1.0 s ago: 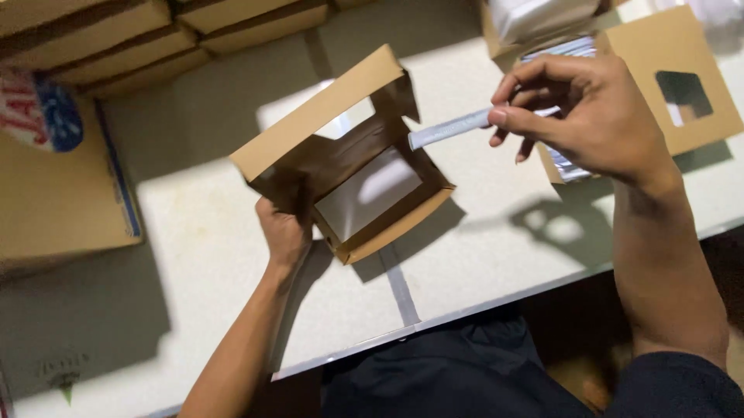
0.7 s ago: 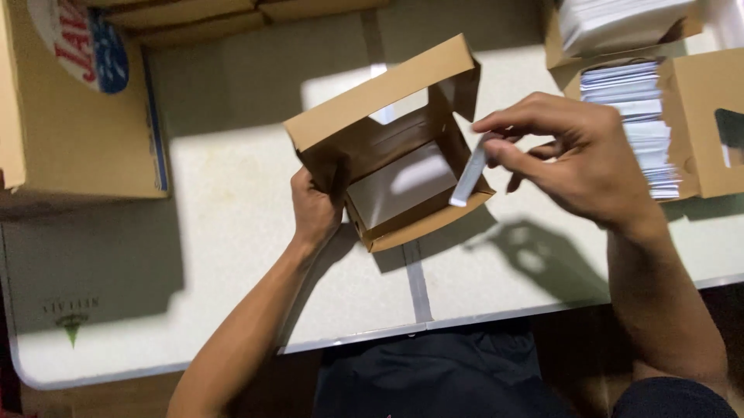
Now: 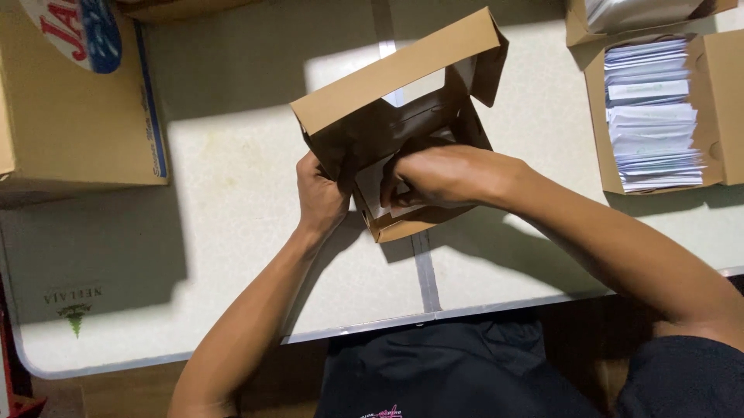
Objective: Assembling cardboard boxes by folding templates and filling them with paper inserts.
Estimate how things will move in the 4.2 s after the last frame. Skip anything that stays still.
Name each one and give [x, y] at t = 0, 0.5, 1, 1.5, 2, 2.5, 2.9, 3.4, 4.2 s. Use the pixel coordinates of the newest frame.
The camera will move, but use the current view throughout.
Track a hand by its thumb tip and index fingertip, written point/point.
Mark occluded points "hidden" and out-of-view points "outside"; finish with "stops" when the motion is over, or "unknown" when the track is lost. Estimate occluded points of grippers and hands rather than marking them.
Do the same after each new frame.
brown cardboard box with window lid: [401, 134] [402, 127] [434, 129] [451, 144] [451, 126] [444, 123] [436, 125] [444, 129] [438, 128]
narrow white paper insert: [402, 210] [418, 192] hidden hidden hidden hidden hidden hidden hidden
left hand: [360, 153]/[361, 151] [350, 140]/[351, 139] [365, 175]/[363, 118] [385, 213]/[395, 152] [395, 197]/[404, 145] [392, 181]/[373, 118] [406, 183]/[396, 129] [410, 178]/[401, 135] [412, 187]/[403, 148]
right hand: [405, 195]/[400, 190] [503, 172]/[510, 106] [475, 173]/[481, 127] [499, 156]/[497, 125] [501, 149]/[491, 137] [515, 135]/[483, 148] [522, 136]/[493, 153] [524, 134]/[507, 155] [521, 143]/[498, 146]

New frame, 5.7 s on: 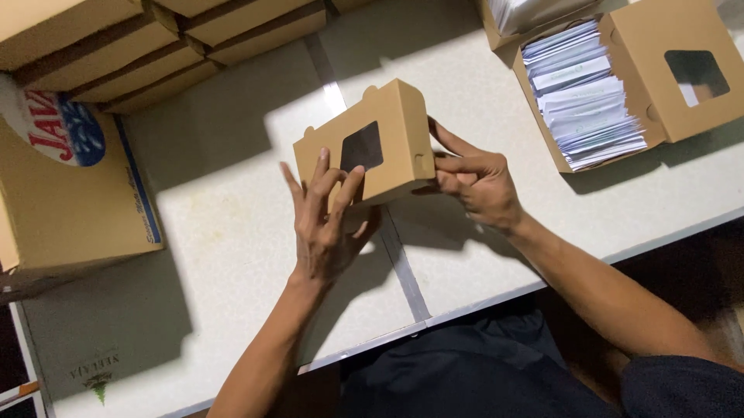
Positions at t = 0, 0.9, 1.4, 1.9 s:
brown cardboard box with window lid: [367, 147] [348, 167] [348, 164] [385, 158]
left hand: [375, 208]/[361, 172] [381, 218]/[352, 184] [387, 214]/[374, 180] [305, 195]/[289, 158]
right hand: [439, 179]/[422, 162] [403, 206]/[390, 190] [427, 202]/[429, 139] [450, 193]/[469, 114]

